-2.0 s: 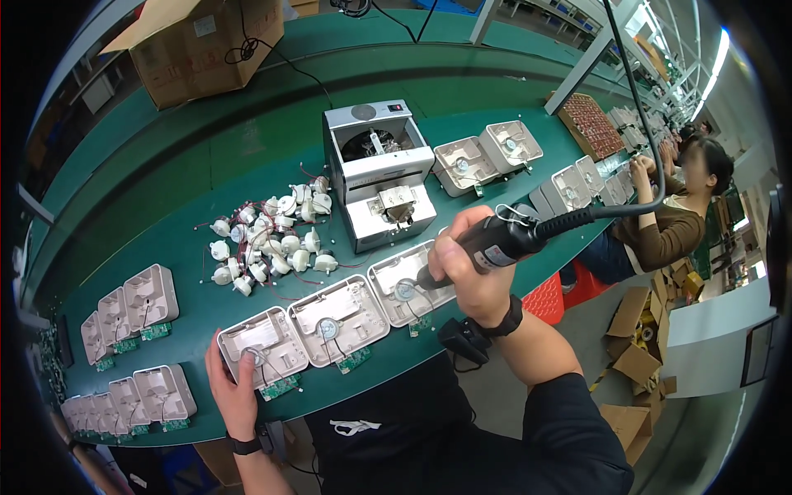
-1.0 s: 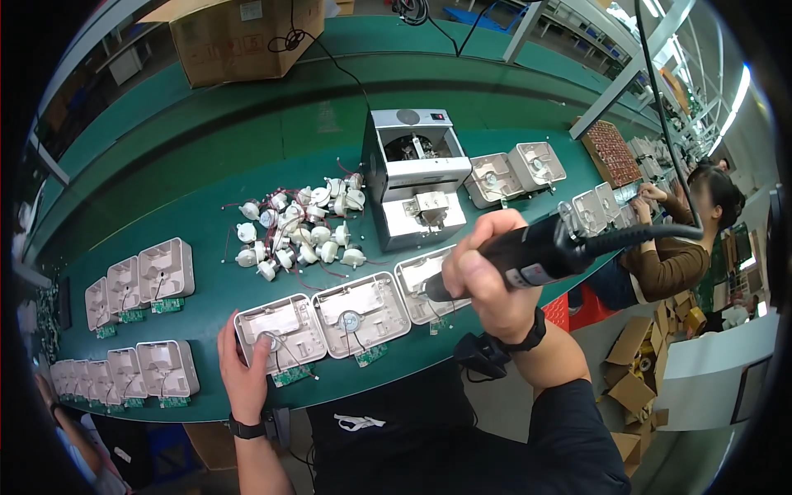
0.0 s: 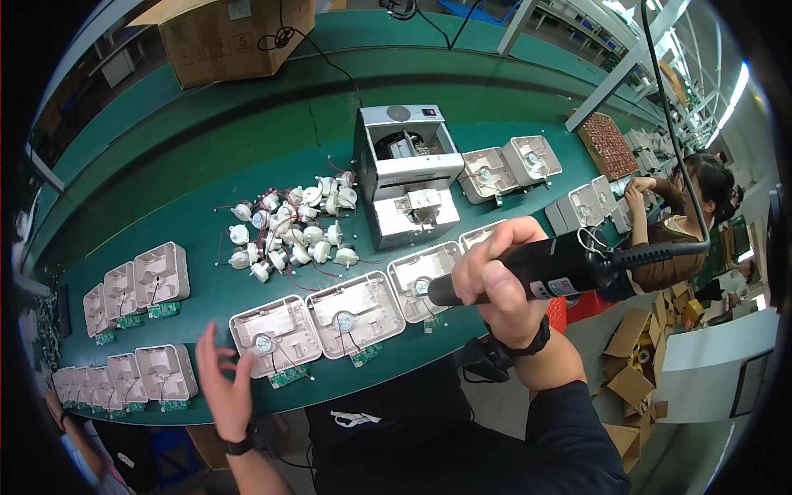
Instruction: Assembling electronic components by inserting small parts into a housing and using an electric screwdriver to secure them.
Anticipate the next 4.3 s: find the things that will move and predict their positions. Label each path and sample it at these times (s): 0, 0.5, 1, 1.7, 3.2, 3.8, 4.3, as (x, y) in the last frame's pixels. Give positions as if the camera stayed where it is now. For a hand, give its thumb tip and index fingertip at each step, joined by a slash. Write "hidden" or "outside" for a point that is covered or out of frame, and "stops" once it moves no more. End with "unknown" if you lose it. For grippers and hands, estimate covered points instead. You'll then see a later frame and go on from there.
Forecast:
black electric screwdriver: (526, 270) (504, 265) (580, 348) (553, 395) (508, 150) (524, 282) (458, 287)
beige plastic housing with circuit board: (276, 337) (276, 337) (276, 337) (276, 337) (301, 324) (309, 323) (311, 326)
beige plastic housing with circuit board: (355, 314) (355, 314) (355, 314) (355, 314) (382, 302) (391, 301) (389, 303)
beige plastic housing with circuit board: (428, 282) (428, 282) (428, 282) (428, 282) (451, 272) (459, 269) (452, 272)
beige plastic housing with circuit board: (489, 247) (489, 247) (489, 247) (489, 247) hidden hidden (507, 250)
left hand: (247, 357)/(218, 326) (375, 390)/(375, 369) (394, 332)/(416, 332) (399, 345)/(421, 346) (276, 337)/(255, 313) (291, 335)/(257, 306) (297, 339)/(262, 308)
right hand: (471, 266)/(488, 241) (464, 262)/(475, 243) (594, 368)/(588, 318) (547, 438)/(563, 375) (474, 129)/(475, 132) (484, 286)/(492, 258) (407, 288)/(427, 267)

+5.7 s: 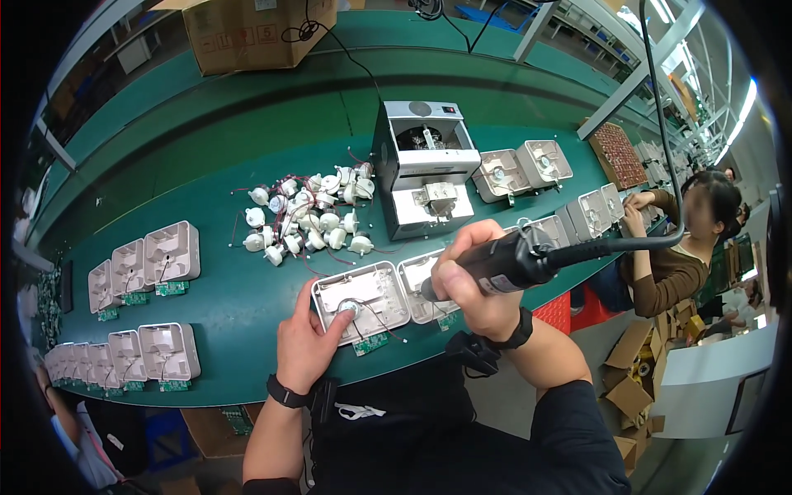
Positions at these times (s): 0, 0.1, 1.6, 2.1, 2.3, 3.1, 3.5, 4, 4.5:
black electric screwdriver: (489, 266) (486, 266) (414, 279) (538, 172) (511, 147) (372, 300) (369, 296) (294, 322) (202, 322)
right hand: (440, 268)/(458, 250) (437, 267)/(454, 251) (356, 296)/(373, 272) (501, 148)/(511, 136) (485, 123)/(490, 127) (321, 319)/(332, 289) (313, 307)/(321, 275) (433, 327)/(450, 277) (517, 261)/(518, 250)

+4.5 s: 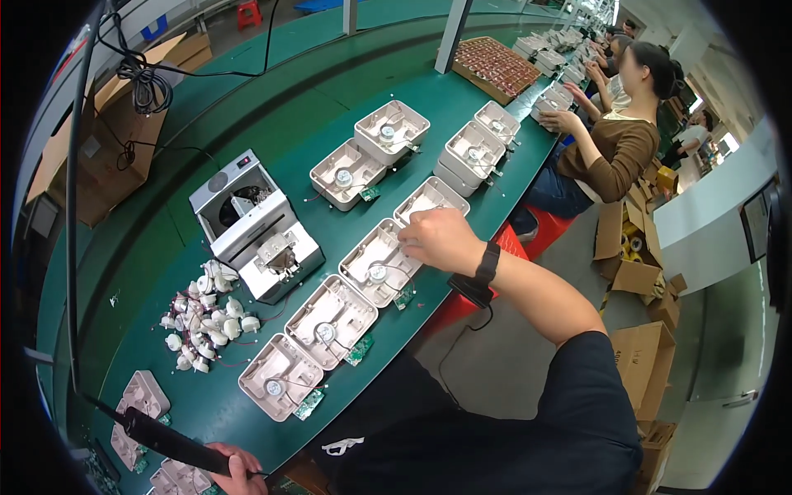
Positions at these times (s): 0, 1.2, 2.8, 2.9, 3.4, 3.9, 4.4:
black electric screwdriver: (183, 447) (191, 448) (261, 435) (262, 431) (262, 427) (269, 425) (273, 413)
beige plastic housing with circuit board: (281, 377) (281, 377) (373, 272) (380, 271) (379, 277) (388, 261) (459, 180)
beige plastic housing with circuit board: (330, 322) (330, 322) (441, 213) (441, 212) (436, 218) (442, 208) (495, 150)
beige plastic housing with circuit board: (381, 262) (384, 263) (377, 250) (385, 249) (387, 254) (394, 239) (466, 163)
beige plastic housing with circuit board: (433, 205) (435, 207) (443, 194) (442, 196) (441, 200) (448, 190) (505, 136)
left hand: (229, 450)/(220, 445) (241, 454)/(230, 448) (302, 449)/(292, 448) (308, 448)/(297, 446) (310, 447)/(300, 446) (317, 450)/(305, 448) (323, 442)/(310, 442)
right hand: (411, 250)/(407, 239) (417, 244)/(415, 237) (412, 235)/(429, 238) (419, 225)/(437, 225) (391, 295)/(399, 286) (357, 323)/(359, 286) (429, 228)/(432, 200)

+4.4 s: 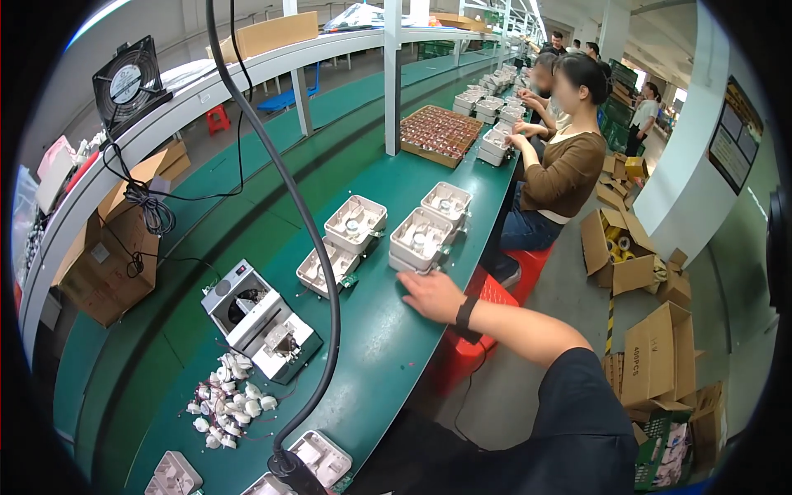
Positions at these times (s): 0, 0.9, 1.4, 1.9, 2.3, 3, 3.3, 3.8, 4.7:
black electric screwdriver: (298, 475) (346, 416) (365, 407) (361, 403) (382, 301) (371, 291) (327, 269) (319, 281) (292, 310)
beige plastic housing with circuit board: (418, 252) (422, 231) stops
beige plastic housing with circuit board: (421, 236) (429, 216) stops
beige plastic housing with circuit board: (319, 460) (319, 460) (319, 460) (322, 451) (342, 373) stops
beige plastic housing with circuit board: outside outside outside (277, 494) (300, 427) (310, 426) stops
beige plastic housing with circuit board: hidden outside outside outside (276, 473) (276, 468) stops
left hand: outside (372, 461)/(353, 452) outside outside outside outside/(260, 493) (251, 493)/(238, 490) (226, 444)/(209, 417) (204, 434)/(207, 423)
right hand: (406, 299)/(402, 275) (346, 445)/(317, 409) (333, 416)/(332, 393) (331, 414)/(332, 391) (349, 309)/(351, 291) (341, 295)/(345, 280) (302, 274)/(305, 261) (309, 290)/(304, 262) (273, 397)/(272, 391)

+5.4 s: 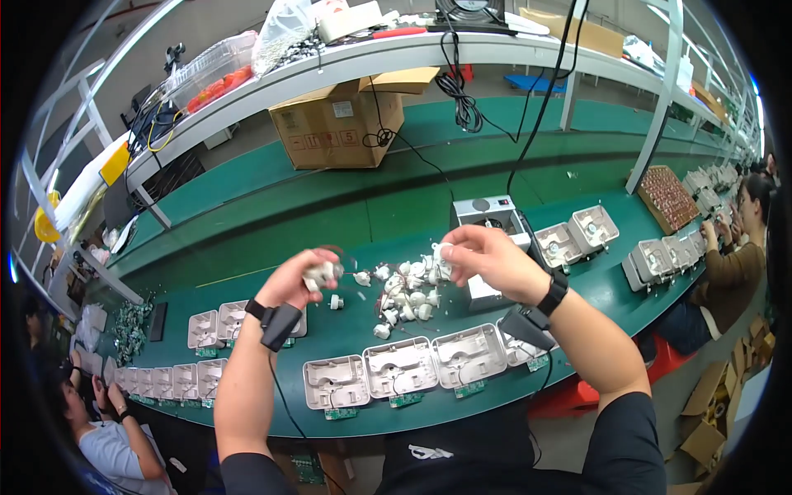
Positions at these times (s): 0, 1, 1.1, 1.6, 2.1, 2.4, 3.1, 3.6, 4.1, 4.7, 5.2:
small white motor with wires: (443, 252) (496, 394) (498, 401) (503, 409) (522, 342) stops
small white motor with wires: hidden hidden hidden hidden (471, 406) (460, 409) (439, 398) (453, 378) (466, 359) (462, 363) (454, 360)
small white motor with wires: (322, 273) (465, 394) (468, 401) (475, 408) (445, 402) (432, 404) hidden hidden (381, 398) (402, 402) (423, 402)
left hand: (318, 252)/(333, 259) (491, 402)/(498, 384) (497, 409)/(501, 389) (503, 418)/(504, 402) (469, 412)/(481, 391) (455, 417)/(468, 396) (458, 406)/(447, 387) (438, 403)/(422, 379) (408, 406)/(402, 389) (412, 416)/(414, 387) (437, 420)/(425, 391)
right hand: (446, 251)/(444, 252) (503, 403)/(502, 373) (508, 410)/(506, 383) (509, 418)/(508, 396) (528, 352)/(527, 337) (524, 351)/(526, 340) (450, 408)/(448, 388) (439, 407)/(436, 395) (477, 367)/(470, 347) (477, 368)/(465, 361) (443, 412)/(433, 388)

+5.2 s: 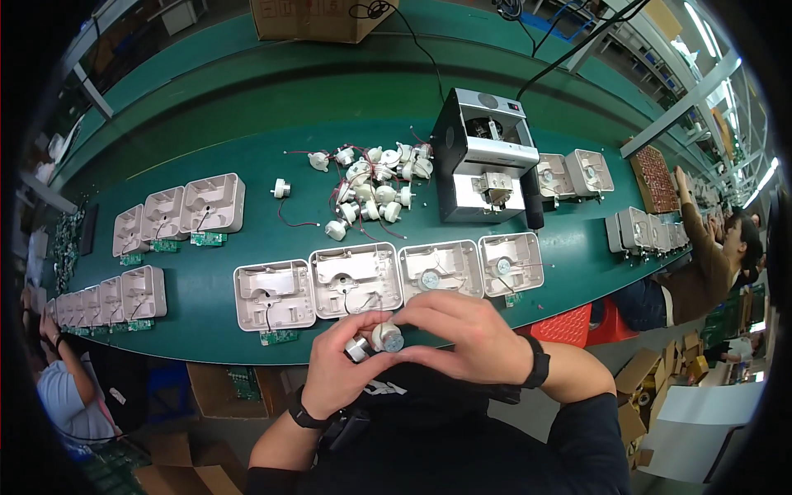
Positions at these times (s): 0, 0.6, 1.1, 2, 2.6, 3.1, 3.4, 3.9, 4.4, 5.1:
black electric screwdriver: (533, 196) (533, 196) (533, 196) (533, 196) (533, 196) (533, 196) (533, 196) (533, 196) (528, 182) (612, 220)
small white motor with wires: (387, 337) (363, 363) (338, 278) (346, 286) stops
small white motor with wires: (358, 349) (329, 369) (272, 345) (322, 360) (317, 349) (274, 326) (265, 309) (256, 305) (264, 302) (277, 299)
left hand: (399, 356)/(386, 317) (363, 375)/(367, 353) (272, 347)/(269, 324) (334, 377)/(327, 327) (339, 361)/(326, 334) (287, 339)/(272, 318) (271, 320)/(258, 303) (261, 319)/(250, 290) (269, 319)/(261, 291) (280, 315)/(272, 287)
right hand: (412, 351)/(402, 319) (375, 383)/(351, 360) (355, 295)/(346, 281) (353, 329)/(332, 323) (352, 335)/(352, 330) (343, 405)/(331, 390) (413, 357)/(405, 333) (542, 211)/(545, 200) (522, 166)/(529, 149) (612, 195)/(612, 194)

